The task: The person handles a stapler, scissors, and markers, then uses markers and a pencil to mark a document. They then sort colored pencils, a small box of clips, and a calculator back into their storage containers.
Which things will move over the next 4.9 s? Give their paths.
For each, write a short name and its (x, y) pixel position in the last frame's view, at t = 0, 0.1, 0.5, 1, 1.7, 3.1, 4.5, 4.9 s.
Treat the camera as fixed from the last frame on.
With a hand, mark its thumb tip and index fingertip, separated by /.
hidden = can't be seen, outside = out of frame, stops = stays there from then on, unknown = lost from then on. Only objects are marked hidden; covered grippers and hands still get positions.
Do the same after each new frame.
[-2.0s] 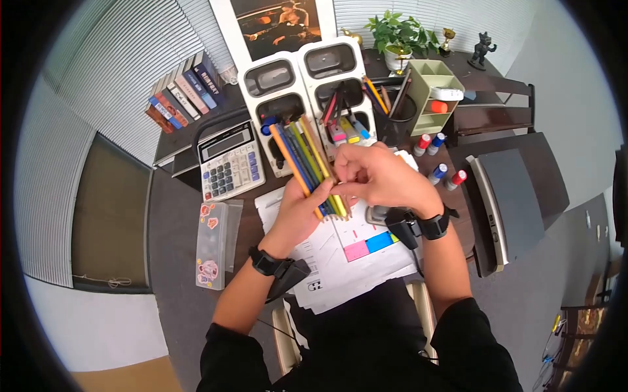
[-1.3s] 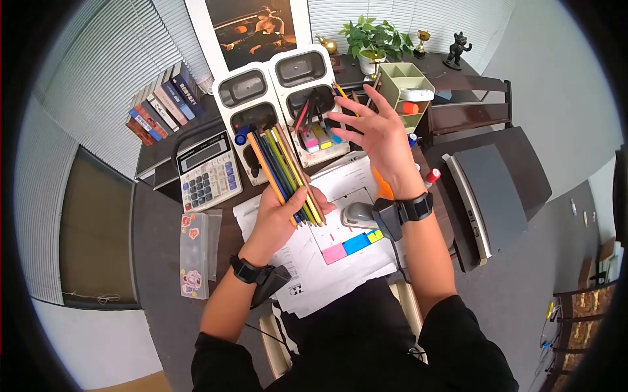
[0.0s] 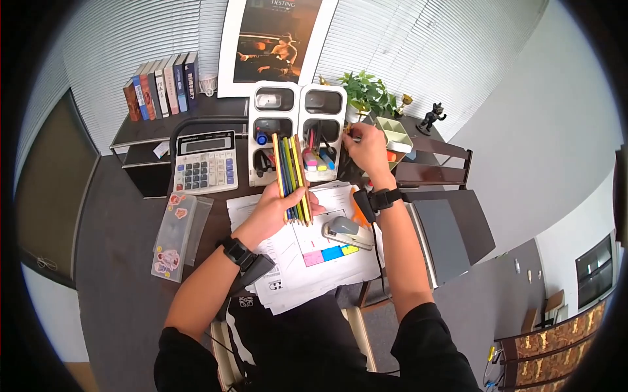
bundle of colored pencils: (291, 179) (290, 177) (293, 181) (296, 184) (286, 178) (295, 181) (312, 198) (313, 194)
few yellow and blue pencils: (348, 132) (350, 132) (370, 135) (306, 186) (300, 184) (302, 204) (317, 218) (317, 212)
left hand: (303, 189)/(308, 184) (302, 188)/(308, 183) (304, 191)/(311, 181) (303, 194)/(314, 186) (298, 181)/(311, 179) (305, 193)/(313, 183) (321, 214)/(328, 209) (321, 214)/(326, 205)
right hand: (344, 137)/(349, 132) (347, 135)/(352, 131) (374, 137)/(378, 130) (318, 226)/(309, 214) (316, 240)/(296, 214) (312, 236)/(307, 221) (347, 201)/(336, 187) (344, 201)/(344, 176)

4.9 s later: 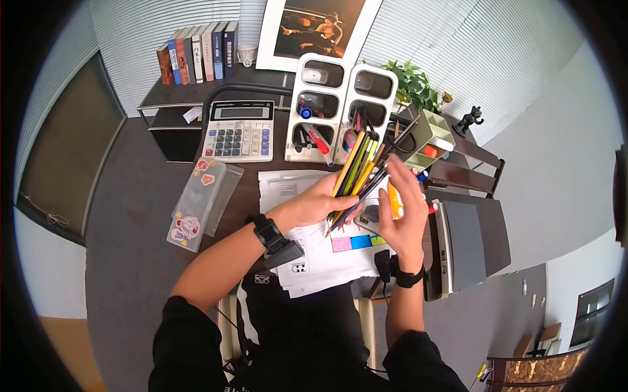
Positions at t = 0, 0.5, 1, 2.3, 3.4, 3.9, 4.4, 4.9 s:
bundle of colored pencils: (355, 178) (365, 193) (368, 203) (371, 214) (368, 211) (351, 171) (358, 177) (385, 146)
few yellow and blue pencils: (358, 198) (371, 208) hidden hidden hidden hidden hidden hidden
left hand: (361, 200)/(366, 191) (361, 218)/(374, 197) (360, 232)/(369, 213) (359, 241)/(368, 230) (363, 242)/(358, 239) (356, 196)/(359, 195) (360, 201)/(358, 200) (367, 144)/(375, 154)
right hand: (387, 190)/(392, 164) (347, 204)/(357, 192) (333, 211)/(349, 205) (369, 191)/(373, 211) (380, 173)/(372, 187) (380, 187)/(384, 165) (429, 137)/(422, 137) (425, 144)/(422, 147)

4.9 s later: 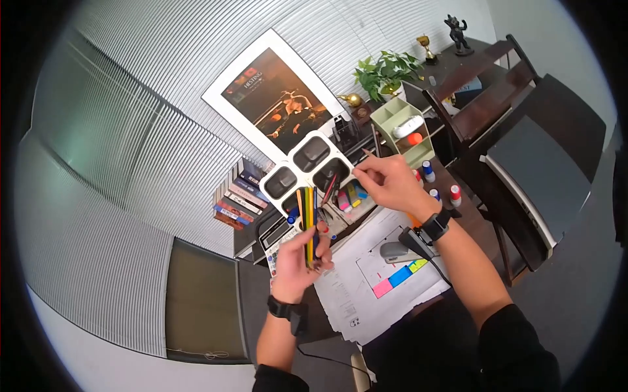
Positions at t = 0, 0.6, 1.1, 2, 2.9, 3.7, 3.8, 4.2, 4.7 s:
bundle of colored pencils: (309, 225) (323, 198) (327, 188) (336, 182) stops
left hand: (307, 228)/(322, 227) (325, 215)/(324, 212) (327, 198)/(321, 202) (331, 216)/(313, 202) (329, 198)/(309, 195) (332, 213)/(318, 204) (332, 211)/(320, 203) (332, 240)/(323, 236) (354, 242)/(348, 245)
right hand: (357, 174)/(361, 176) (359, 174)/(363, 174) (360, 174)/(362, 174) (361, 178)/(364, 178) (361, 193)/(370, 191) (361, 200)/(344, 175) (362, 196)/(345, 171) (367, 186)/(353, 169) (367, 148)/(369, 147)

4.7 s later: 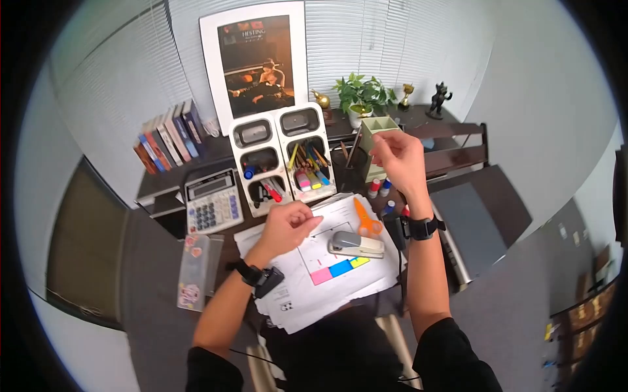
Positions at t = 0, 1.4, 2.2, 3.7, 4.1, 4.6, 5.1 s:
pair of dark brown pencils: (350, 152) (346, 154) (352, 151) (316, 216) (322, 215) (321, 216) (322, 224)
left hand: (317, 219)/(309, 221) (290, 207)/(288, 216) (294, 210)/(294, 219) (314, 231)/(321, 223) (318, 239)/(321, 235) (319, 242)/(313, 242) (319, 251)/(325, 246)
right hand: (376, 140)/(373, 141) (348, 155)/(354, 156) (356, 139)/(362, 140) (305, 218)/(318, 223) (309, 229)/(310, 223) (307, 230)/(306, 225) (308, 234)/(317, 234)

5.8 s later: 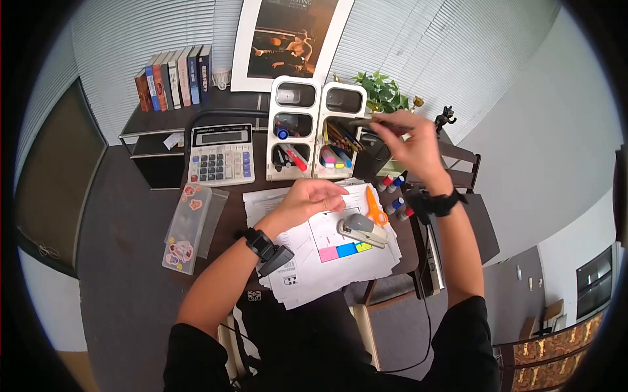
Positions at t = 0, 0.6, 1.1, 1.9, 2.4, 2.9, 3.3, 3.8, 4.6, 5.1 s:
pair of dark brown pencils: (361, 122) (356, 140) (356, 140) (356, 140) (356, 140) hidden hidden hidden hidden hidden
gray stapler: (362, 230) (362, 230) (362, 230) (362, 230) (363, 228) (382, 235) (412, 240) stops
orange scissors: (375, 208) (375, 208) (375, 208) (375, 208) (375, 208) (375, 208) (375, 208) (372, 207) (383, 149) (375, 151)
left hand: (338, 199)/(346, 195) (340, 202)/(347, 200) (342, 202)/(348, 202) (340, 197)/(346, 198) (340, 196)/(345, 199) (328, 261)/(335, 236) (295, 276)/(295, 252) (293, 271)/(293, 252) (293, 272)/(289, 254) (297, 293)/(300, 264)
right hand: (377, 128)/(377, 119) (383, 137)/(379, 124) (429, 154)/(429, 145) (409, 194)/(415, 190) (371, 242)/(379, 220) (390, 248)/(403, 237) (414, 253)/(425, 248) (385, 220)/(390, 220) (399, 149)/(394, 144) (398, 239)/(403, 230)

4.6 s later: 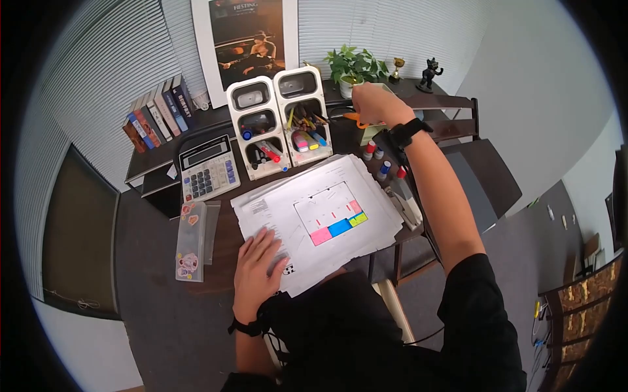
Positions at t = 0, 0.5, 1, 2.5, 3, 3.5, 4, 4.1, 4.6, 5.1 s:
paper sheet with colored floor plan: (316, 220) (316, 220) (316, 220) (370, 196) (370, 197) (358, 202) (349, 214) (344, 223) (322, 268) (315, 275)
left hand: (286, 260)/(278, 243) (293, 279)/(289, 251) (287, 262)/(289, 249) (291, 248)/(285, 227) (335, 200)/(319, 154) (350, 185)/(336, 153) (367, 225)/(348, 224) (359, 234)/(336, 240) (312, 281)/(288, 286) (280, 296)/(276, 286)
right hand: (367, 113)/(361, 109) (377, 205)/(381, 194) (351, 254)/(358, 230) (441, 198)/(432, 189) (465, 202)/(455, 181) (461, 189)/(447, 175) (448, 193)/(434, 190) (449, 208)/(441, 208) (402, 270)/(409, 246) (379, 262)/(376, 249)

